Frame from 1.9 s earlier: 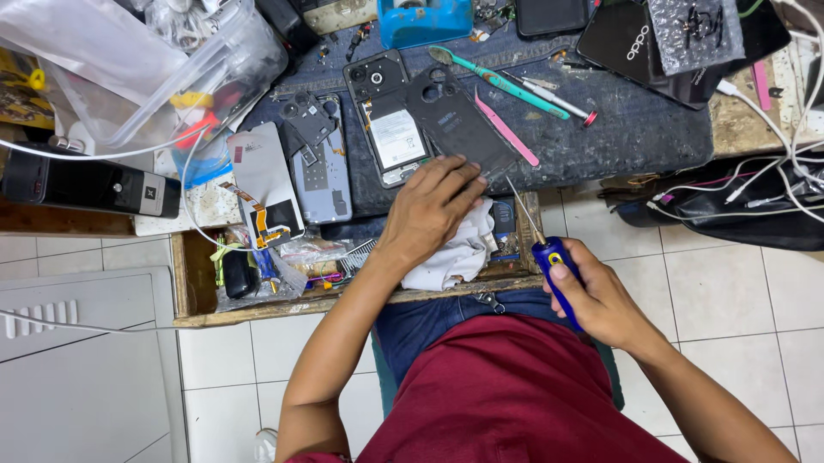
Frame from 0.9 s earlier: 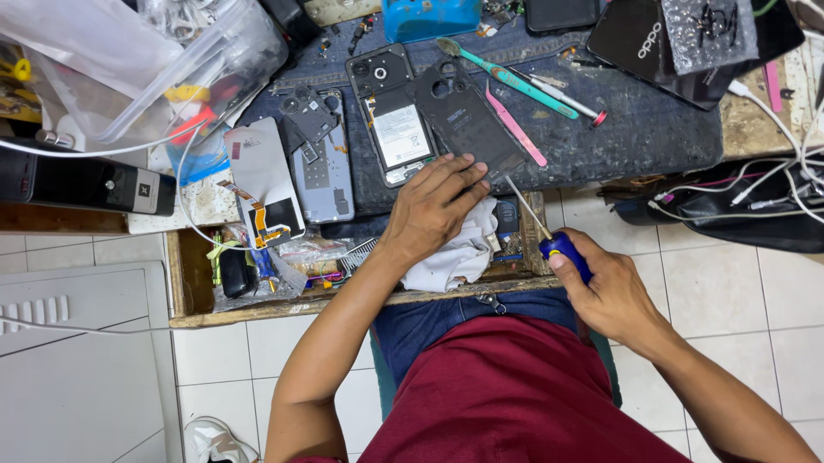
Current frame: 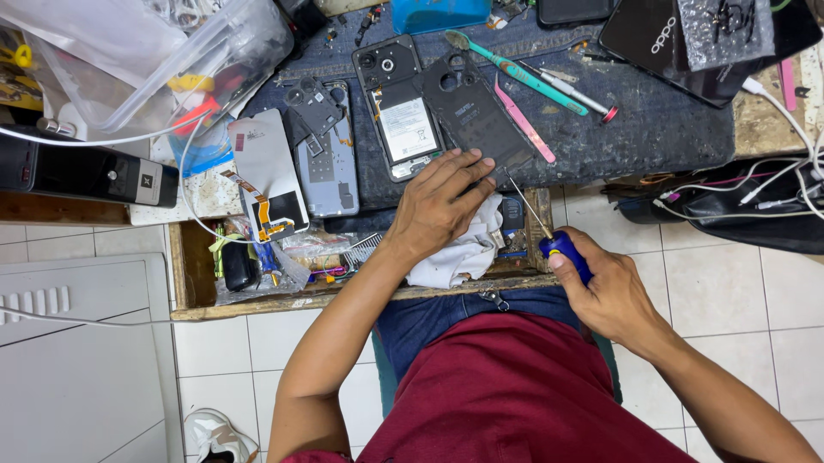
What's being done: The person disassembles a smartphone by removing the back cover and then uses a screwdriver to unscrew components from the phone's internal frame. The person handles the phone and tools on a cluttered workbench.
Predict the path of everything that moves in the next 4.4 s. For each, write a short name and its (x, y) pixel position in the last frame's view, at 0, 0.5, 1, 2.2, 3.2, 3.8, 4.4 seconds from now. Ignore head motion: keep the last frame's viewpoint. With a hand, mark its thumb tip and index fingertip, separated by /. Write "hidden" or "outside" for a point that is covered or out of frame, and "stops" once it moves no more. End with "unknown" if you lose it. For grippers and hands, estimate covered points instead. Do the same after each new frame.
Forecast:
blue-handled electric screwdriver tool: (566, 260) (567, 262) (574, 266) (580, 69) (560, 256) (559, 266) (556, 266)
dark grey phone back cover: (472, 114) (475, 114) (479, 118) (487, 128) (493, 136) stops
pink tweezers: (525, 126) (525, 126) (525, 126) (547, 91) (565, 80) stops
teal toothbrush: (518, 73) (518, 73) (518, 73) (522, 64) (543, 62) stops
left hand: (484, 197)/(492, 182) (491, 199)/(492, 181) (489, 199)/(496, 181) (459, 203)/(479, 188) (473, 212)/(461, 190) stops
right hand: (553, 257)/(556, 234) (558, 254)/(551, 241) (566, 249)/(555, 241) (555, 101)/(597, 41) (545, 257)/(550, 241) (541, 267)/(550, 246) (539, 270)/(547, 248)

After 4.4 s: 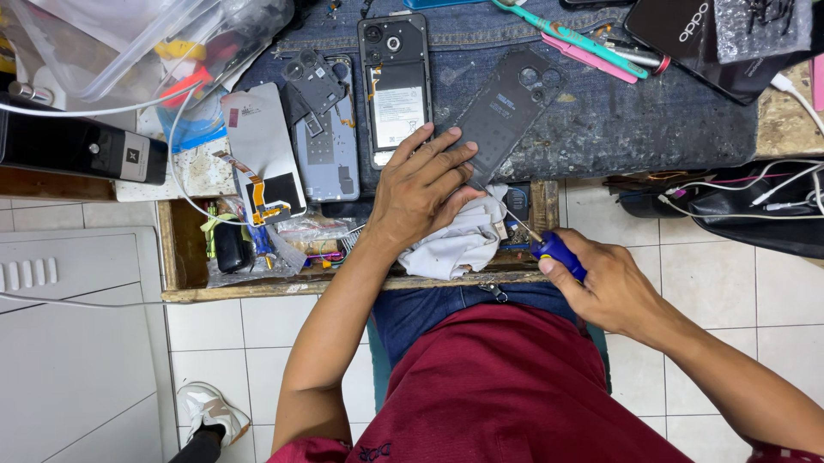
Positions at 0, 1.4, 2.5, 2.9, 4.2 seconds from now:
blue-handled electric screwdriver tool: (561, 257) (544, 258) (542, 256) (541, 251) (543, 261)
right hand: (544, 261)/(552, 238) (530, 257)/(533, 242) (526, 253)/(527, 244) (525, 246)/(526, 246) (527, 258)/(528, 252)

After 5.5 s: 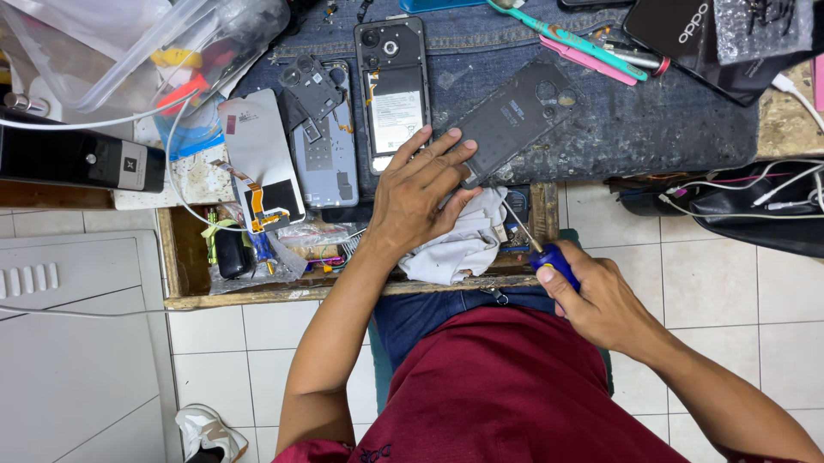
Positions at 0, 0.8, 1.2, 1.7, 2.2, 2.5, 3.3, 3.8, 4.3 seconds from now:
blue-handled electric screwdriver tool: (556, 270) (552, 256) (549, 253) (543, 260) (542, 262) (544, 263) (550, 253) (577, 271) (581, 274)
left hand: (475, 191)/(464, 178) (475, 192)/(466, 176) (478, 194)/(464, 170) (477, 193)/(465, 167) (478, 193)/(465, 168) (478, 192)/(464, 169) (477, 193)/(468, 169) (477, 203)/(481, 176) (472, 195)/(473, 168)
right hand: (541, 268)/(543, 255) (535, 256)/(540, 244) (531, 250)/(536, 245) (525, 259)/(529, 251) (526, 261)/(529, 253) (528, 263)/(530, 254) (536, 253)/(540, 242) (567, 261)/(559, 248) (567, 262)/(561, 253)

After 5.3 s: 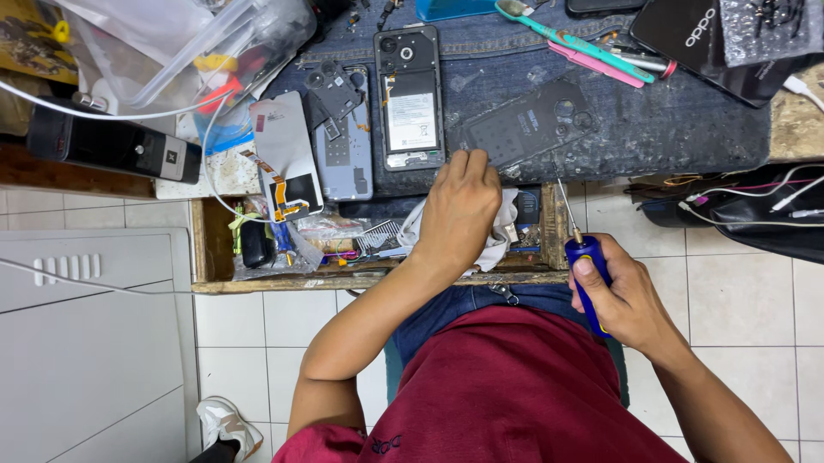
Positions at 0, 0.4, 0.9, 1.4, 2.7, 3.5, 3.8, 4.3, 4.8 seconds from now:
blue-handled electric screwdriver tool: (588, 273) (591, 273) (591, 275) (592, 275) (555, 279) (559, 269) (570, 262) (546, 262) (542, 262)
dark grey phone back cover: (524, 126) (526, 125) (524, 125) (527, 125) (533, 123) (540, 146) (535, 123) stops
left hand: (481, 191)/(480, 185) (475, 183)/(480, 176) (467, 180)/(478, 171) (478, 190)/(480, 184) (487, 167)/(483, 164) (481, 185)/(491, 156) (489, 196)/(488, 152) (476, 189)/(483, 147) (479, 187)/(484, 145)
right hand: (577, 259)/(571, 253) (581, 260)/(572, 253) (582, 260)/(573, 253) (583, 260)/(573, 254) (541, 266)/(536, 258) (547, 254)/(544, 248) (556, 253)/(553, 242) (534, 253)/(534, 247) (530, 255)/(530, 244)

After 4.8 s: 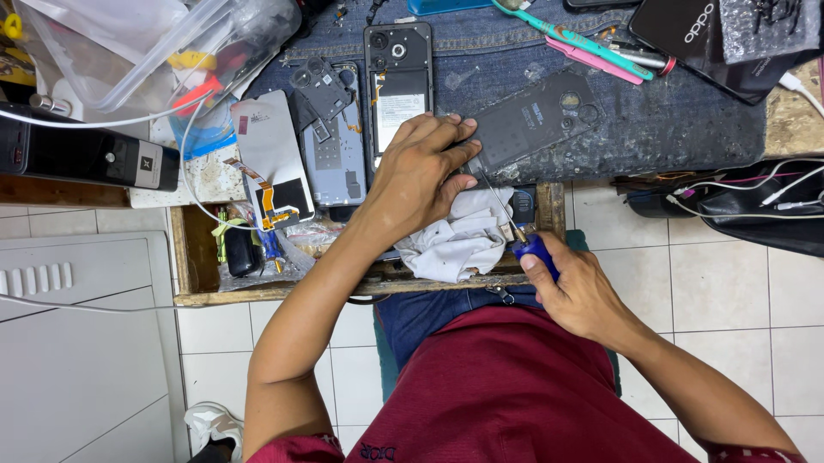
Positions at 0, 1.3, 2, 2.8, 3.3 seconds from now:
blue-handled electric screwdriver tool: (537, 261) (554, 254) (556, 256) (561, 277) (608, 295)
dark grey phone back cover: (530, 121) (525, 124) (526, 126) (519, 121) (634, 105)
left hand: (471, 187)/(476, 144) (477, 189)/(480, 149) (480, 190)/(481, 149) (479, 183)/(475, 140) (558, 154)/(569, 143)
right hand: (525, 255)/(523, 242) (539, 250)/(542, 245) (540, 251)/(541, 243) (567, 253)/(536, 243) (616, 279)/(604, 252)

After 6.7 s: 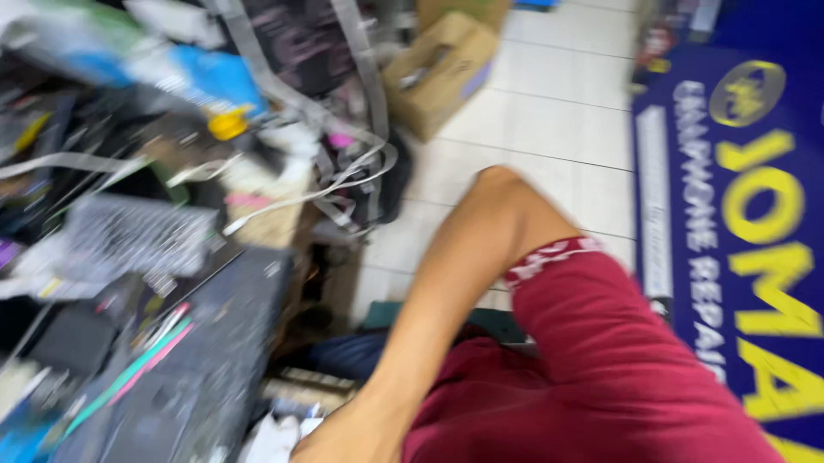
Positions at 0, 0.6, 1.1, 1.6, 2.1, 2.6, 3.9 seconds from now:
blue-handled electric screwdriver tool: hidden outside outside outside outside (265, 428) (252, 426)
left hand: (371, 425)/(368, 434) outside outside outside outside outside outside
right hand: outside outside (275, 338)/(261, 330) (201, 302)/(178, 290) (193, 358)/(146, 346) (248, 440)/(209, 406) (245, 450)/(226, 411)

